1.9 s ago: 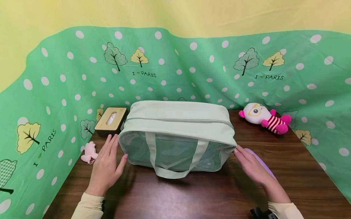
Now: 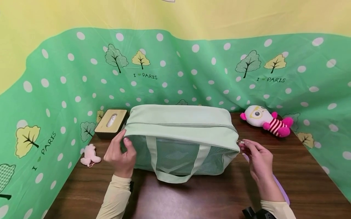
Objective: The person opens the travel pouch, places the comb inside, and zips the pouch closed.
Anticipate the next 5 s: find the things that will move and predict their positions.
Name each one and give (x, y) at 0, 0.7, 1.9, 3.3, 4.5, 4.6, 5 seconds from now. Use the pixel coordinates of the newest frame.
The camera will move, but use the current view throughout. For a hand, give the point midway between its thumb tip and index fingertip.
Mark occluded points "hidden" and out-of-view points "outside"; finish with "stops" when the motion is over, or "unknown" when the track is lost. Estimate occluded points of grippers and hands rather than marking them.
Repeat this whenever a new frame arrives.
right hand: (251, 140) (253, 130) (251, 127) (243, 127) (238, 126) (236, 125) (231, 123)

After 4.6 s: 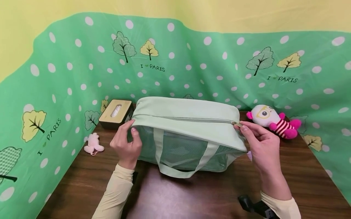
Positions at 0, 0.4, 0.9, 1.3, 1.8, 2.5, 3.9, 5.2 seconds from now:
right hand: (247, 124) (241, 122) (232, 118) (223, 117) (215, 114) (204, 112) (184, 106) (163, 104)

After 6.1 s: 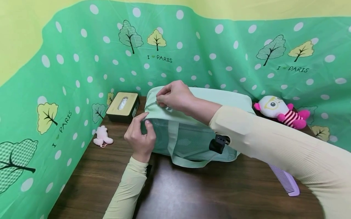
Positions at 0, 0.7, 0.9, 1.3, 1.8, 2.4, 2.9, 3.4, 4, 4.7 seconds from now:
right hand: (162, 98) (155, 103) (153, 104) (151, 105) (155, 100) (220, 82) (280, 103) (285, 124) (281, 140) (276, 151)

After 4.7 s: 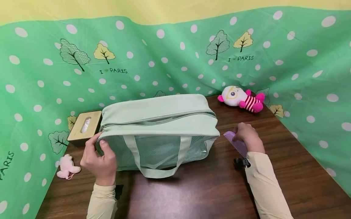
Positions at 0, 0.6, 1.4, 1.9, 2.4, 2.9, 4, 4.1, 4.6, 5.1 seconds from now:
purple comb: (239, 147) (235, 143) (235, 145) (236, 145) (235, 142) (234, 137) (230, 123) (230, 123) (228, 120) (225, 119)
right hand: (240, 138) (238, 135) (237, 138) (237, 138) (235, 133) (232, 124) (232, 115) (231, 115) (230, 114) (227, 115)

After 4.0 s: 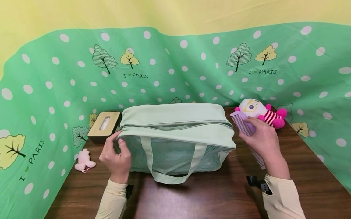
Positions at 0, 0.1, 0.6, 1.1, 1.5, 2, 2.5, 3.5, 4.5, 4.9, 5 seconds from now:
purple comb: (248, 135) (248, 135) (247, 131) (245, 130) (242, 130) (239, 129) (230, 123) (190, 119) (169, 120) (167, 119) (166, 120)
right hand: (250, 127) (250, 127) (248, 126) (245, 127) (242, 128) (240, 130) (231, 124) (197, 122) (177, 123) (175, 122) (174, 122)

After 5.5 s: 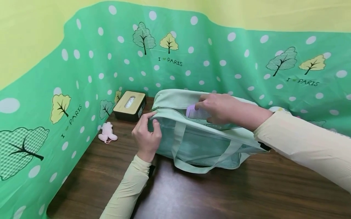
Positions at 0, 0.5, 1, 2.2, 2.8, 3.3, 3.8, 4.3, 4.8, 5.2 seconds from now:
purple comb: (199, 113) (205, 147) stops
right hand: (208, 116) (204, 116) (189, 106) (160, 104) (169, 101) (182, 100) (193, 96) (205, 95) (218, 97) (229, 100)

